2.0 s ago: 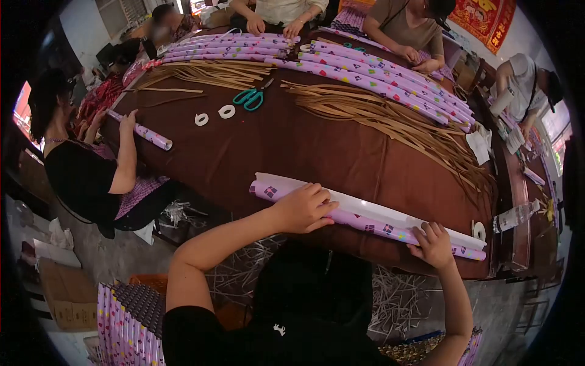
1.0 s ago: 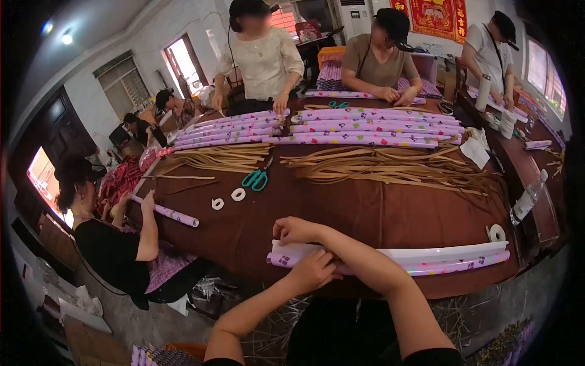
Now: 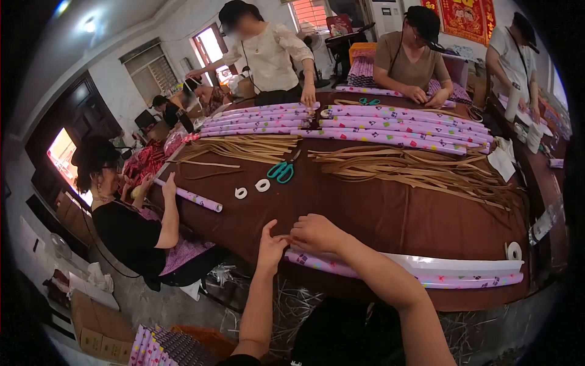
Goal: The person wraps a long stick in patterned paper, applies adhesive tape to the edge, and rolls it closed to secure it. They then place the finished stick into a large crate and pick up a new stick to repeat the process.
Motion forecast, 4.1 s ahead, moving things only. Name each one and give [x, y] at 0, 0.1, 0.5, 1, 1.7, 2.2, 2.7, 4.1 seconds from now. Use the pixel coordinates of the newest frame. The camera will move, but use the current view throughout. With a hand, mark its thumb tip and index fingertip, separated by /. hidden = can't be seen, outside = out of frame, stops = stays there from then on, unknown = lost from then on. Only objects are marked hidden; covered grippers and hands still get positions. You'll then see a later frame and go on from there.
white tape backing strip: hidden hidden hidden hidden hidden [313, 236] [337, 223] hidden
left hand: [288, 239]/[275, 221] [288, 240]/[273, 221] [290, 240]/[272, 221] [293, 243]/[270, 222] [292, 240]/[268, 221] [299, 247]/[275, 223] [373, 279]/[372, 268] [378, 280]/[375, 265]
right hand: [294, 244]/[297, 239] [295, 245]/[298, 240] [296, 241]/[300, 237] [298, 241]/[299, 239] [297, 243]/[301, 240] [304, 223]/[308, 222] [329, 194]/[327, 199] unknown

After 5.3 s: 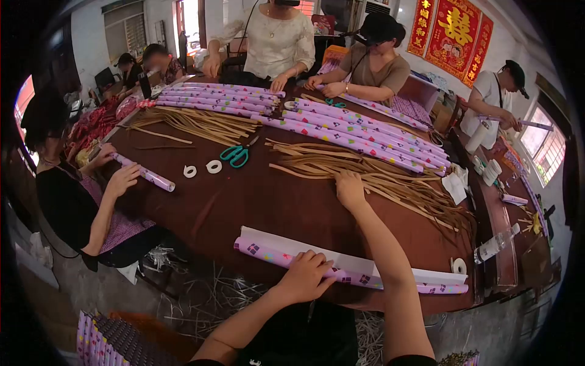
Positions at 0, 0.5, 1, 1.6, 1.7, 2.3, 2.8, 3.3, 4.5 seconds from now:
long stick wrapped in purple patterned paper: [358, 276] [356, 276] [353, 277] [353, 278] [353, 277] [357, 276] [359, 275] [362, 274] [346, 274]
long brown paper strip: [352, 178] [344, 188] [342, 262] [379, 246] [399, 243] [358, 328] [370, 308] [363, 309] [322, 296]
left hand: [333, 279]/[332, 263] [332, 276]/[331, 255] [335, 266]/[338, 235] [334, 260]/[340, 236] [334, 260]/[340, 236] [335, 263]/[343, 238] [318, 272]/[320, 265] [337, 271]/[333, 254] [257, 237]/[257, 229]
right hand: [338, 184]/[336, 178] [336, 189]/[337, 188] [355, 264]/[350, 261] [482, 187]/[480, 176] [500, 185]/[498, 171] [397, 358]/[383, 340] [320, 269]/[304, 268] [301, 240]/[296, 240] [291, 251]/[288, 237]

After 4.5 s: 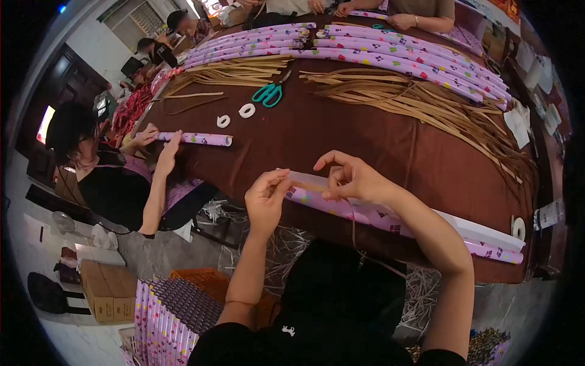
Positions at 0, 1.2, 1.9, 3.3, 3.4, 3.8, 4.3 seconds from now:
long brown paper strip: [361, 252] [388, 251] [387, 250] [387, 249] [387, 249] [388, 249] [405, 217]
left hand: [288, 180]/[288, 171] [272, 175]/[273, 168] [278, 176]/[275, 166] [275, 173]/[271, 161] [273, 168]/[272, 156] [327, 193]/[323, 182] [330, 197]/[329, 186]
right hand: [324, 196]/[321, 179] [325, 188]/[325, 184] [327, 189]/[322, 183] [326, 187]/[327, 182] [327, 186]/[327, 182] [332, 188]/[329, 184] [383, 199]/[385, 192]

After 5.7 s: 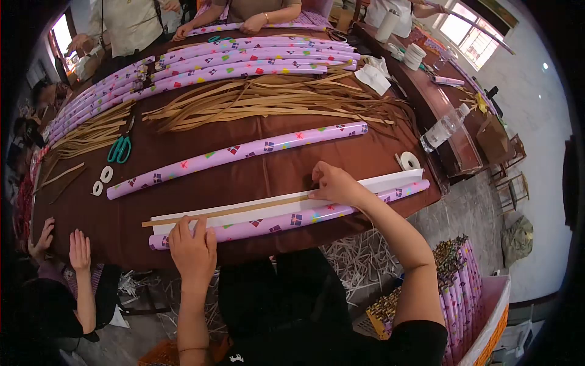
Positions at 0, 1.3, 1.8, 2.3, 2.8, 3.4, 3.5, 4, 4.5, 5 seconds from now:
long stick wrapped in purple patterned paper: [288, 220] [282, 225] [280, 228] [280, 228] [280, 229] [281, 230] [281, 230] [280, 230] [280, 230] [268, 234]
long brown paper strip: [283, 200] [279, 207] [278, 209] [278, 208] [275, 208] [280, 208] [280, 208] [280, 209] [279, 209] [267, 213]
left hand: [208, 231]/[201, 219] [247, 237]/[236, 218] stops
right hand: [311, 197]/[317, 179] [419, 186]/[420, 188] [404, 181]/[407, 183] [400, 182]/[406, 183] [405, 183]/[411, 180] [404, 182]/[408, 179] [405, 182]/[408, 178] [405, 181]/[407, 179] [405, 180]/[407, 178] [407, 181]/[413, 174]

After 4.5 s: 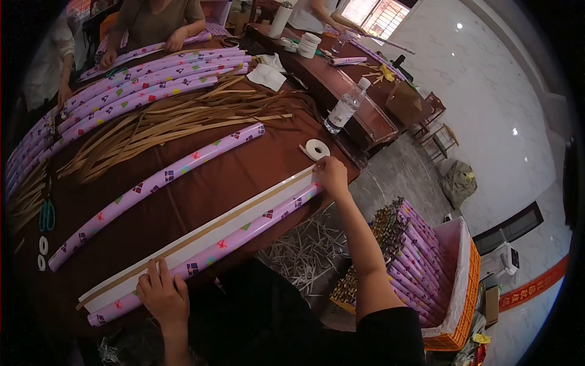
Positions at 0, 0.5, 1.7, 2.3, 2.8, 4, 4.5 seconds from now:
long stick wrapped in purple patterned paper: [204, 255] [193, 263] [167, 278] [165, 279] [164, 280] [181, 272] [192, 267]
long brown paper strip: [197, 235] [189, 242] [129, 279] [130, 279] [129, 279] [165, 257] [181, 249]
left hand: [173, 276]/[158, 260] [176, 276]/[160, 262] [181, 277]/[168, 269] [177, 276]/[168, 271] [176, 277]/[165, 271] [179, 277]/[159, 265] [182, 278]/[166, 273]
right hand: [316, 168]/[317, 165] [319, 168]/[324, 159] [83, 300]/[82, 300] [86, 301]/[79, 301] [83, 301]/[78, 302] [139, 265]/[124, 248] [212, 239]/[213, 230]

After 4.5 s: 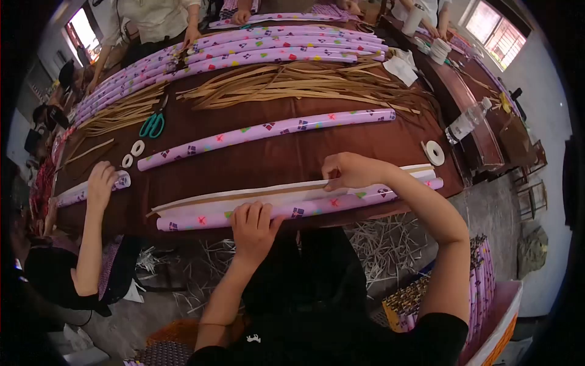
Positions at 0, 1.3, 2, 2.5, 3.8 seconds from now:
long stick wrapped in purple patterned paper: [297, 209] [334, 210] [335, 210] [334, 207] [327, 185]
left hand: [281, 216]/[269, 205] [274, 218]/[286, 197] [271, 219]/[286, 197] [266, 220]/[285, 195] [276, 193]/[290, 177]
right hand: [326, 191]/[330, 184] [352, 226]/[350, 208] [415, 199]/[409, 203] [427, 210]/[417, 210] [441, 176]/[438, 180]

